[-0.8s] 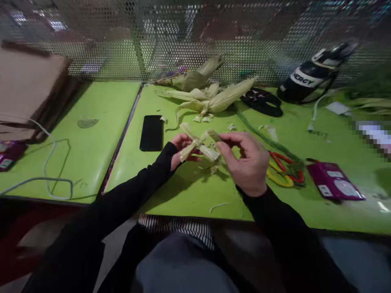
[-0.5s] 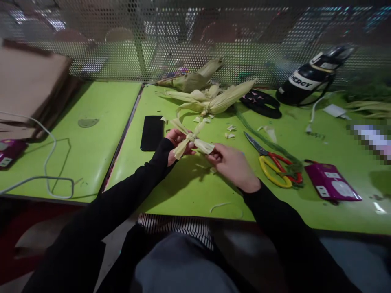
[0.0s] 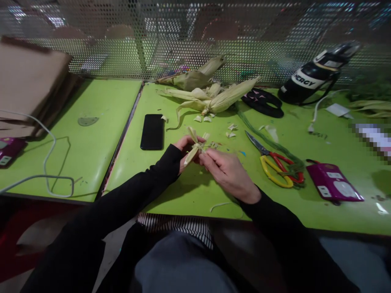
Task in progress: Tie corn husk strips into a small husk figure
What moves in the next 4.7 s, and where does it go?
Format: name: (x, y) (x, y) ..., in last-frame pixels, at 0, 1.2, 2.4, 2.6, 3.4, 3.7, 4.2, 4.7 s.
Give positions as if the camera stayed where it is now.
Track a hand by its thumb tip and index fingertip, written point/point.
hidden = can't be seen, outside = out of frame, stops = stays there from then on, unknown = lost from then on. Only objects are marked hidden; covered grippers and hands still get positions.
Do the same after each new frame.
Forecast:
knotted corn husk figure: (197, 147) (195, 144) (196, 159) (197, 157) (195, 168) stops
left hand: (203, 149)/(201, 142) (199, 146)/(200, 137) (206, 151)/(202, 147) (197, 151)/(198, 144) (208, 156)/(196, 148) (206, 158)/(195, 150) (203, 162)/(192, 152) (199, 158)/(187, 149)
right hand: (199, 154)/(205, 169) (206, 155)/(208, 157) (203, 151)/(204, 148) (205, 149)/(207, 149) (201, 153)/(206, 152) (200, 154)/(206, 153) (203, 153)/(209, 152) (206, 152)/(211, 150)

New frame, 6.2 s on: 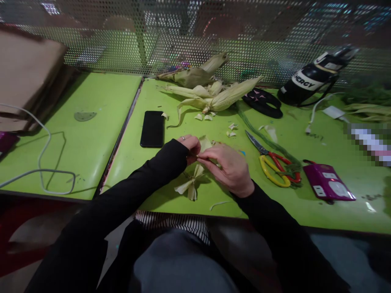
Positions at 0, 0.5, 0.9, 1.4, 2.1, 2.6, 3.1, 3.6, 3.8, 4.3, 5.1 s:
left hand: (194, 155)/(195, 155) (197, 153)/(197, 153) (198, 152)/(198, 152) (200, 150)/(196, 150) (199, 148)/(195, 151) (198, 148)/(195, 149) (199, 150)/(193, 151) (201, 152)/(197, 150) (206, 151)/(202, 156) (206, 153)/(202, 150) (212, 157)/(205, 157)
right hand: (199, 160)/(196, 158) (203, 155)/(203, 157) (204, 155)/(202, 155) (206, 151)/(207, 155) (204, 154)/(205, 162) (204, 152)/(205, 159) (202, 152)/(203, 154) (202, 150)/(210, 162) (201, 150)/(205, 152) (206, 149)/(204, 144) (203, 154)/(211, 155)

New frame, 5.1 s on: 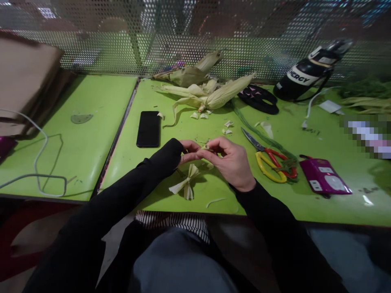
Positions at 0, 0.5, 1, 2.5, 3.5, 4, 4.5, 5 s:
knotted corn husk figure: (192, 168) (191, 170) (192, 168) (198, 150) (199, 155) (198, 155) (196, 151) (197, 152)
left hand: (206, 155)/(200, 155) (204, 158)/(202, 158) (196, 149)/(194, 148) (203, 155)/(201, 152) (205, 164)/(197, 151) (203, 155)/(197, 153) (200, 157)/(192, 146) (200, 161)/(196, 150)
right hand: (197, 151)/(205, 152) (197, 150)/(204, 152) (197, 150)/(199, 149) (210, 153)/(209, 153) (203, 150)/(207, 156) stops

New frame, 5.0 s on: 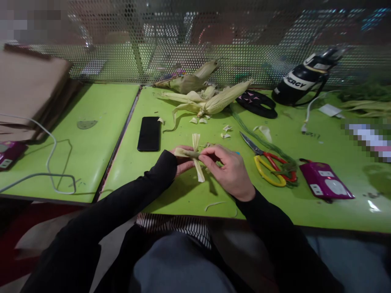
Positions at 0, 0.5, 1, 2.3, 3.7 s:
knotted corn husk figure: (195, 155) (195, 155) (192, 157) (191, 176) (188, 170)
left hand: (197, 164)/(194, 154) (200, 161)/(193, 156) (202, 160)/(194, 159) (192, 169)/(194, 167) (195, 169)/(191, 175)
right hand: (200, 156)/(201, 157) (199, 158)/(198, 160) (193, 156)/(195, 155) (189, 163)/(190, 163) (196, 164)/(194, 165)

